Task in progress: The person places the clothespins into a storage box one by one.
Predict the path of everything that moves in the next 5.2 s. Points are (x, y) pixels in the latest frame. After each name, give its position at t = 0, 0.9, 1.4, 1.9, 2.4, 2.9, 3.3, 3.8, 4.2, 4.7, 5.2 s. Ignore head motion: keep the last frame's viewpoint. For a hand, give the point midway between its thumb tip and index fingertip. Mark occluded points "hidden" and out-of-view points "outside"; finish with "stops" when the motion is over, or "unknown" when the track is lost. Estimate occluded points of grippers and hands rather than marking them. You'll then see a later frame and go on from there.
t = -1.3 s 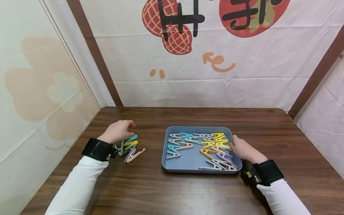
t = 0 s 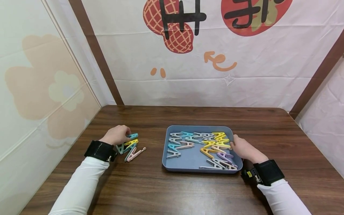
light blue clothespin: (133, 136) (145, 126) (167, 128) (188, 147) (188, 157) (186, 155) stops
left hand: (124, 138) (137, 129) (159, 131) (178, 149) (178, 157) (176, 155) (175, 153) (153, 137) (121, 135) (116, 143) (115, 143)

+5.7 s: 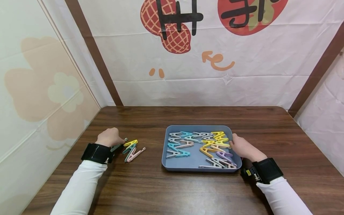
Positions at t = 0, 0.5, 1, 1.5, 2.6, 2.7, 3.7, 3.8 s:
pale green clothespin: (118, 145) (134, 130) (160, 139) (178, 158) (178, 163) (178, 163) (173, 160) (173, 160)
left hand: (114, 141) (127, 131) (159, 140) (174, 159) (173, 164) (173, 163) (155, 145) (150, 142)

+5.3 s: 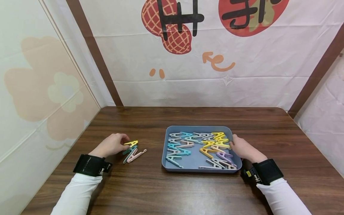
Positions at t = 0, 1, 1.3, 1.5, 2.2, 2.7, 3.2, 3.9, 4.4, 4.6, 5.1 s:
yellow clothespin: (132, 144) (132, 143) (134, 139) (140, 136) (186, 144) (193, 152) (194, 154) (195, 150) stops
left hand: (123, 145) (123, 146) (125, 141) (131, 138) (174, 146) (182, 153) (184, 153) (185, 150) (164, 135) (148, 135) (126, 150)

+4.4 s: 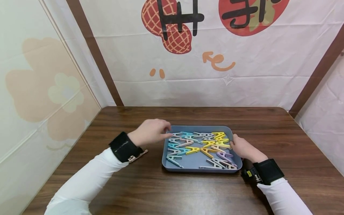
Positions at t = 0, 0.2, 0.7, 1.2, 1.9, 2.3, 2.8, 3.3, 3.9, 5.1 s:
dark teal clothespin: (131, 153) (131, 153) (131, 153) (132, 153) (135, 145) (152, 134) (175, 137) (188, 157) (190, 161) (188, 161)
left hand: (164, 135) (148, 135) (126, 150) (122, 154) (125, 147) (142, 137) (163, 138) (178, 157) (181, 160) (135, 149)

